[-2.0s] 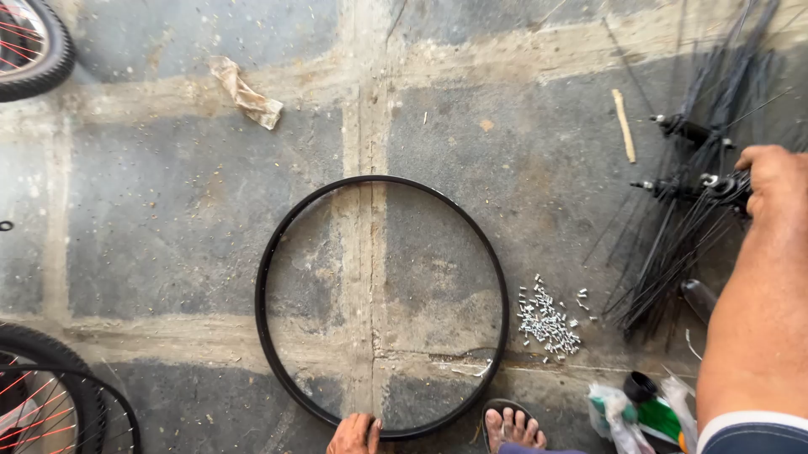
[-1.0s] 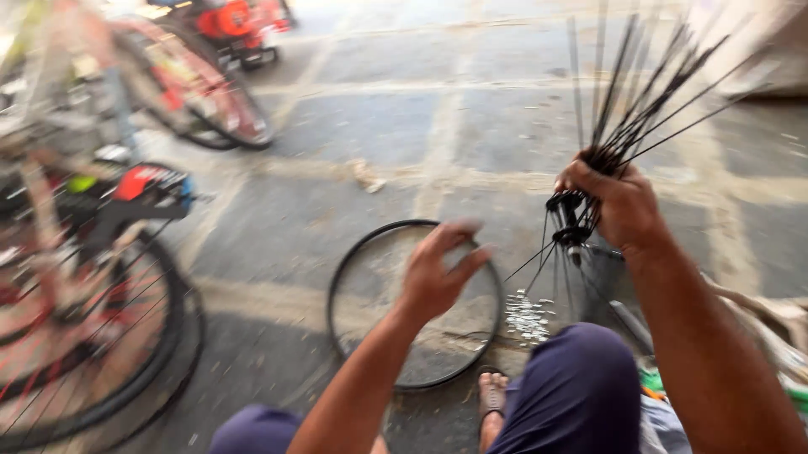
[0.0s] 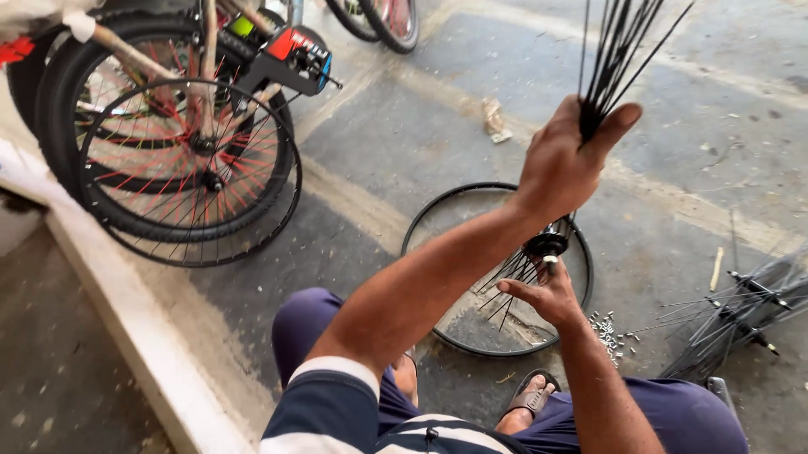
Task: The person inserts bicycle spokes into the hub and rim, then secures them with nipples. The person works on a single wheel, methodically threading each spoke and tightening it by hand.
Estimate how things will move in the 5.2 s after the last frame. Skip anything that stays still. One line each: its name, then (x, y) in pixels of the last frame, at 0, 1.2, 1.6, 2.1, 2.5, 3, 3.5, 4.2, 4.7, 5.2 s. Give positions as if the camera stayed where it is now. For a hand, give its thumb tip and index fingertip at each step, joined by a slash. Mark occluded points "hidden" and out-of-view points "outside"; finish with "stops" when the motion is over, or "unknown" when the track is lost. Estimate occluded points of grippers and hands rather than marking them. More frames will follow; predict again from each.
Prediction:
black hub with spokes: (548, 240) (462, 303) (494, 286) (496, 280) (498, 289) (501, 279) stops
left hand: (630, 118)/(599, 138) (470, 240)/(467, 246) (470, 266)/(463, 275) (488, 320)/(490, 317) (487, 325)/(486, 321) (488, 318)/(490, 318) (487, 313)/(484, 311) (499, 312)/(498, 312) stops
right hand: (501, 284)/(522, 241) (482, 362)/(486, 374) (482, 338)/(482, 354) (505, 304)/(505, 308) (498, 306)/(495, 302) (496, 296)/(501, 299) (492, 300)/(491, 298) (525, 274)/(522, 265) (528, 269)/(525, 269) (512, 289)/(519, 281)

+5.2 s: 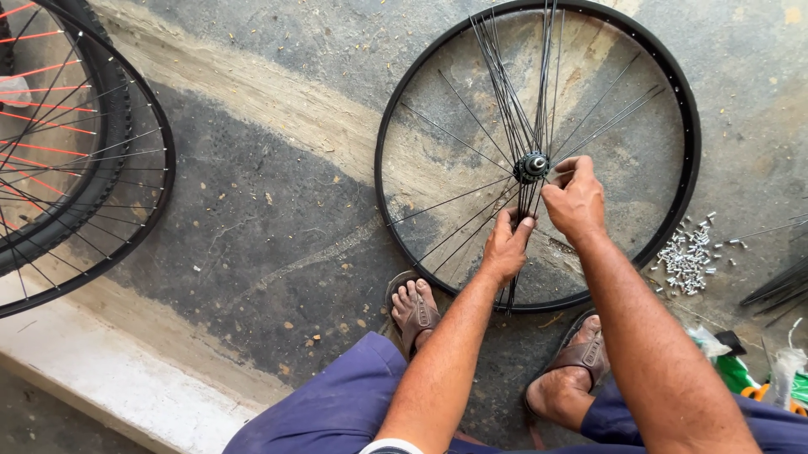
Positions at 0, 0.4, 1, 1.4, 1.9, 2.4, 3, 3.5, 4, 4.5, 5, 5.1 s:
black bicycle rim: (538, 155) (538, 155) (538, 155) (538, 155) (538, 155) (538, 155) (538, 155) (538, 155) (529, 151) (566, 133) (573, 133) (573, 142)
black hub with spokes: (532, 168) (530, 167) (526, 169) (527, 170) (526, 174) (528, 182) (538, 185) (534, 174) stops
left hand: (530, 218)/(527, 212) (530, 218)/(522, 205) (525, 222)/(512, 207) (511, 220)/(505, 205) (504, 218)/(494, 198) (516, 226)/(503, 226) (540, 263)/(537, 267) (537, 266)/(531, 265) (537, 265)/(517, 237) (553, 256)/(527, 222) (548, 248)/(523, 216) (548, 247)/(524, 216)
right hand: (554, 189)/(564, 170) (570, 190)/(573, 164) (528, 196)/(542, 176) (550, 197)/(568, 169) (513, 208)/(525, 197) (522, 207)/(522, 201) (522, 207)/(512, 202) (545, 170)/(554, 159) (633, 245)/(642, 246) (679, 220)/(689, 231) (751, 249)/(730, 259) (760, 251)/(726, 270)

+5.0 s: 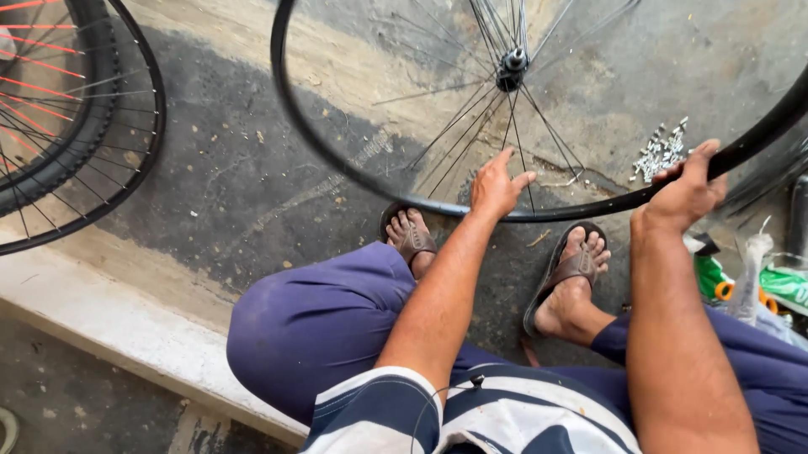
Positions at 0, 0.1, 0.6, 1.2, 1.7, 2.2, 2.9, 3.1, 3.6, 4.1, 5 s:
black bicycle rim: (549, 44) (550, 54) (550, 153) (561, 200) (571, 140) (563, 124) (558, 122) (559, 103) (554, 95) (552, 78) (548, 83)
left hand: (533, 175)/(508, 148) (532, 174)/(509, 147) (532, 172)/(515, 156) (533, 180)/(503, 151) (540, 181)/(507, 148) (541, 180)/(510, 146) (542, 180)/(510, 147) (542, 179)/(511, 147) (543, 179)/(511, 146) (544, 184)/(512, 150) (543, 188)/(513, 155)
right hand: (718, 142)/(701, 158) (727, 143)/(698, 169) (759, 153)/(726, 178) (789, 155)/(752, 179) (793, 144)/(760, 179) (791, 143)/(765, 165) (784, 140)/(755, 160) (783, 139)/(755, 164) (788, 136)/(760, 170) (729, 74)/(730, 86) (710, 76)/(707, 89)

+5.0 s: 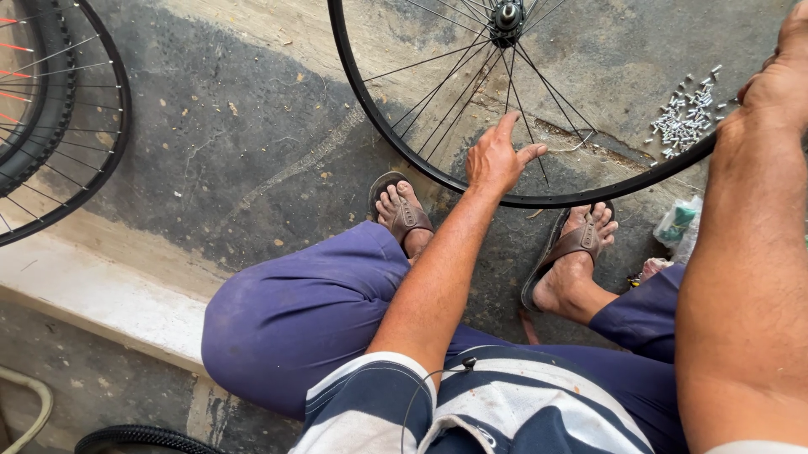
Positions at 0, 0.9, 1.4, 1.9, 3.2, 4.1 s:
black bicycle rim: (555, 28) (538, 20) (527, 21) hidden outside outside
handful of silver spoke nipples: hidden hidden hidden hidden (687, 152) (600, 200)
left hand: (548, 152)/(516, 113) (548, 150)/(534, 153) (556, 163)/(532, 145) (509, 172)/(554, 139) (500, 155)/(537, 120) (529, 133)/(556, 116)
right hand: (755, 9)/(750, 27) outside/(740, 11) outside/(734, 3) unknown

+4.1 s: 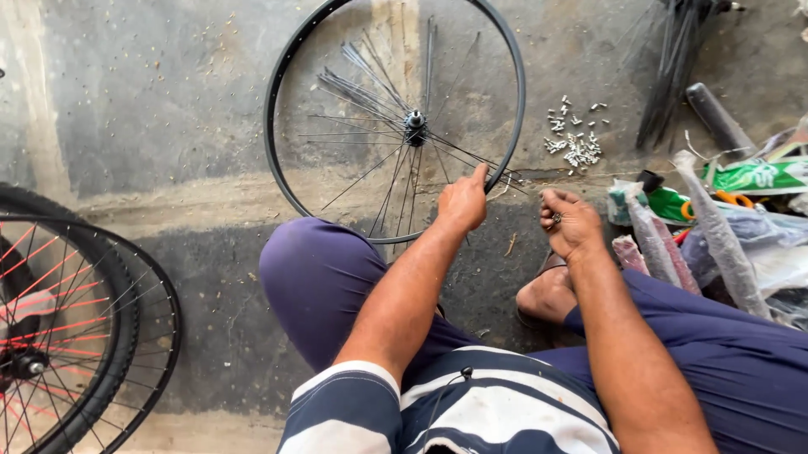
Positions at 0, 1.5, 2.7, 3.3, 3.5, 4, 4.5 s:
black bicycle rim: (394, 111) (390, 112) (396, 115) (400, 105) (409, 101) stops
handful of silver spoke nipples: (554, 217) hidden hidden (569, 196) (553, 212) (546, 216) (539, 227)
left hand: (470, 195)/(482, 175) (461, 207)/(475, 171) (468, 202)/(469, 171) (506, 213)/(496, 168) (514, 201)/(509, 167) (517, 195)/(518, 192) (511, 198)/(512, 195)
right hand: (549, 192)/(547, 192) (521, 191)/(516, 208) (535, 180)/(527, 203) (571, 171)/(564, 183) (552, 204)/(544, 202) (539, 211)/(535, 202) (531, 212)/(534, 207)

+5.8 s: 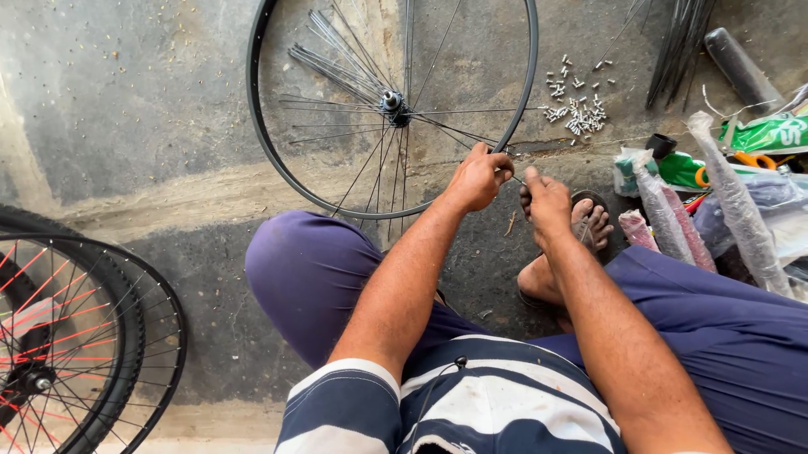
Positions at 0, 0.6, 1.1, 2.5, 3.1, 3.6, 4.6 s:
black bicycle rim: (391, 82) (394, 77) (392, 80) (448, 84) (443, 99) (437, 111) (442, 97)
black hub with spokes: (395, 108) (395, 108) (395, 108) (418, 106) (419, 105) (416, 101) (431, 102)
handful of silver spoke nipples: (533, 202) (536, 204) (533, 203) hidden (538, 204) (563, 200) (621, 192)
left hand: (508, 175)/(510, 172) (513, 173)/(514, 169) (511, 173)/(513, 170) (434, 133)/(406, 124) (461, 144)/(451, 145) (496, 191)/(483, 190) (570, 153)/(571, 158)
right hand: (529, 171)/(526, 188) (536, 169)/(530, 189) (534, 170)/(529, 190) (521, 188)/(526, 189) (524, 193)/(529, 193) (533, 182)/(534, 188) (625, 177)/(612, 171)

